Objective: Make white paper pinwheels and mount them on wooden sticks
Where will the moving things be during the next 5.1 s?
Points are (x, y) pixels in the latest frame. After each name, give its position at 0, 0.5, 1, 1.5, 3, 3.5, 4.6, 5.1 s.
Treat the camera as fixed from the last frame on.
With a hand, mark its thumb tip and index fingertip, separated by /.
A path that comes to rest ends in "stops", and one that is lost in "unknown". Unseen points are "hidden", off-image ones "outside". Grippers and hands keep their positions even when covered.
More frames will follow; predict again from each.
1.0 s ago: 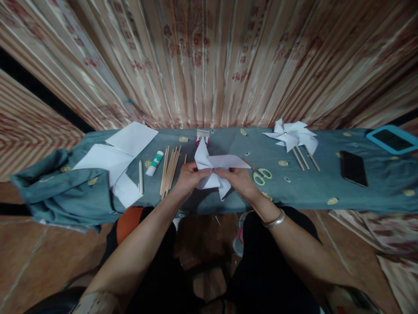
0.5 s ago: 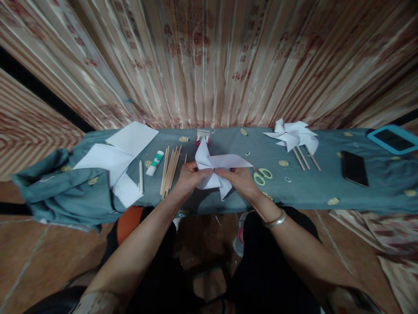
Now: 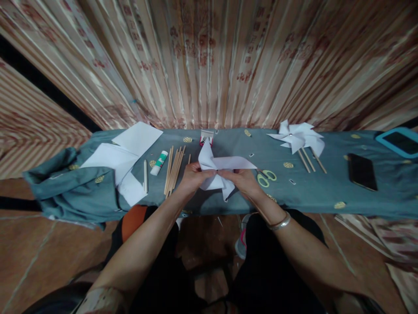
white paper pinwheel: (217, 171) (216, 171) (214, 174) (213, 174) (217, 176) (215, 181) (220, 180) (222, 175)
wooden stick: (189, 160) (189, 160) (189, 160) (189, 160) hidden (217, 166) (227, 174) (228, 174)
left hand: (218, 173)/(215, 169) (219, 173)/(214, 169) (216, 174)/(212, 171) (216, 174)/(213, 173) (199, 178)/(198, 178) (214, 182)/(210, 183) (217, 192)/(210, 197) unknown
right hand: (217, 171)/(216, 164) (216, 171)/(215, 163) (214, 174)/(215, 168) (213, 174)/(213, 170) (219, 176)/(219, 170) (226, 183)/(223, 178) (238, 181)/(234, 172) (239, 181)/(235, 171)

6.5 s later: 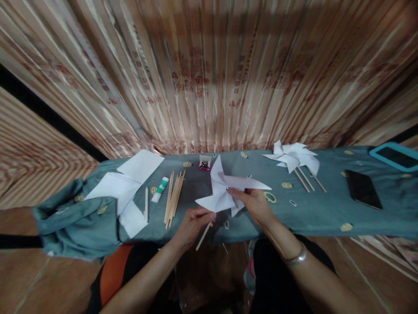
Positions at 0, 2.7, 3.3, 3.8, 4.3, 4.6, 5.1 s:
white paper pinwheel: (227, 188) (209, 217) (210, 215) (210, 216) (212, 213) (213, 209) (201, 176)
wooden stick: (207, 229) (212, 259) (213, 259) (212, 262) (212, 260) (214, 256) (207, 222)
left hand: (219, 215)/(217, 220) (216, 244)/(213, 241) (216, 244)/(214, 242) (216, 244)/(213, 243) (217, 242)/(213, 241) (218, 237)/(215, 235) (211, 205)/(208, 202)

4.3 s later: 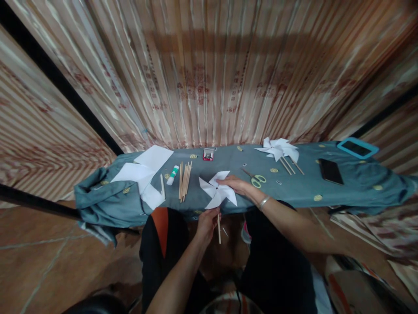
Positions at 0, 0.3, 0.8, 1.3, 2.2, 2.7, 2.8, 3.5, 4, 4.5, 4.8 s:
white paper pinwheel: (217, 188) (218, 185) (210, 157) (209, 148) (214, 145) (220, 148) (222, 149) stops
wooden stick: (219, 220) (220, 217) (215, 188) (213, 175) (217, 170) (220, 173) (222, 175) stops
left hand: (222, 207)/(219, 207) (223, 204)/(220, 203) (218, 176)/(214, 176) (214, 166)/(211, 165) (221, 171)/(218, 171) (224, 174)/(220, 173) (226, 176)/(222, 175) stops

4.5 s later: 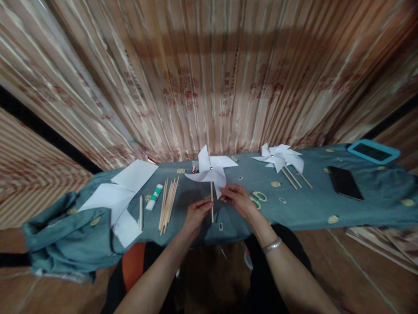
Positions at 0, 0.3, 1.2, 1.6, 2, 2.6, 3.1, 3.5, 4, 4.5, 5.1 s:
right hand: (220, 189)/(223, 194) (218, 191)/(220, 195) (233, 181)/(233, 189) (244, 175)/(243, 176) (241, 179)/(240, 180) (225, 189)/(226, 194) (213, 198)/(213, 201) (242, 179)/(243, 182) (242, 179)/(242, 180) (229, 188)/(229, 191) (215, 197)/(218, 203)

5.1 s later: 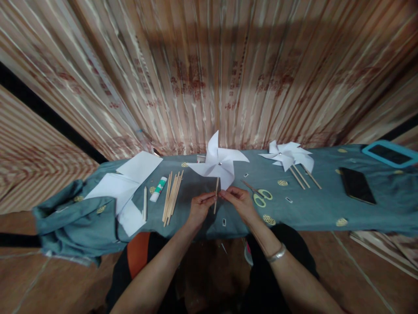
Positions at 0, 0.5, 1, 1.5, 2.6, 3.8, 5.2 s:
wooden stick: (216, 193) (216, 197) (219, 202) (217, 199) (217, 194) (217, 199) (217, 194)
right hand: (221, 192)/(223, 198) (235, 183)/(234, 191) (255, 173)/(254, 174) (245, 178)/(244, 181) (219, 195)/(219, 201) (251, 179)/(250, 180) (221, 194)/(223, 200)

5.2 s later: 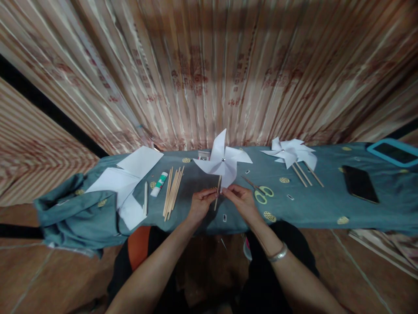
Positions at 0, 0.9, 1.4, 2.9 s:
white paper pinwheel: (223, 160) (217, 153) (224, 152) (281, 151)
wooden stick: (218, 190) (213, 188) (225, 190) (285, 172)
right hand: (222, 190)/(223, 196) (214, 201)/(214, 201) (227, 200)/(228, 205) (288, 177)/(290, 183)

